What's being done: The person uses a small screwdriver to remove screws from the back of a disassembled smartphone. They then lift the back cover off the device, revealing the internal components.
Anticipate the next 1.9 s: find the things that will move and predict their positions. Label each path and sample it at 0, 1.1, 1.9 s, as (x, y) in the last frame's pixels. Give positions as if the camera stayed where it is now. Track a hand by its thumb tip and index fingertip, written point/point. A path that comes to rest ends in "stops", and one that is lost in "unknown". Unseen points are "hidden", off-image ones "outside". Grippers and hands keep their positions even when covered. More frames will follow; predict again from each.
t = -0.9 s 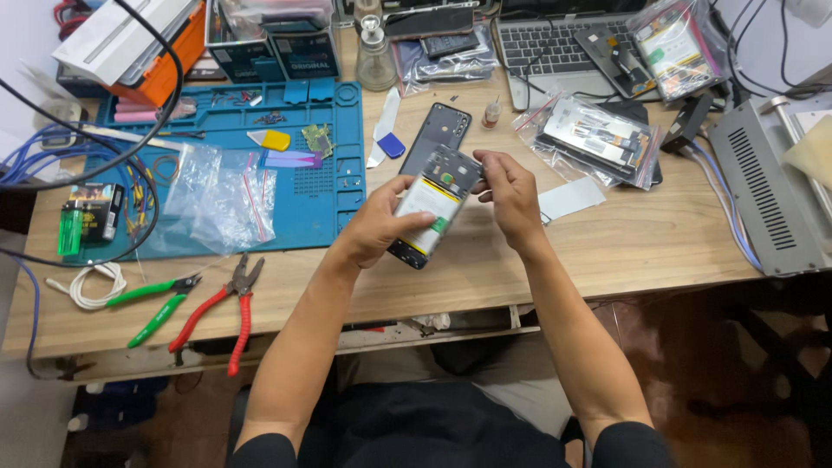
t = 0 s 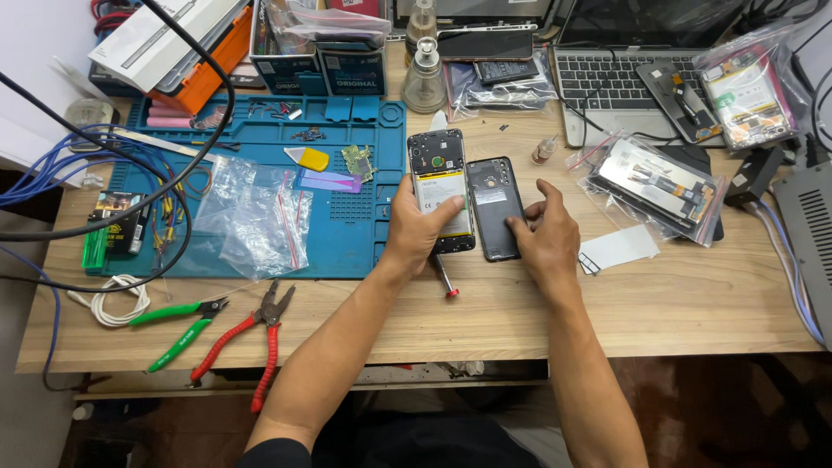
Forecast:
smartphone body with battery: (441, 190) (457, 200) (471, 214)
green phone back cover with dark inside: (497, 208) (456, 196) (472, 211)
left hand: (467, 197)/(440, 179) (439, 191)/(456, 195) (457, 196)/(469, 197)
right hand: (513, 222)/(542, 184) (439, 239)/(439, 219) (499, 227)/(497, 231)

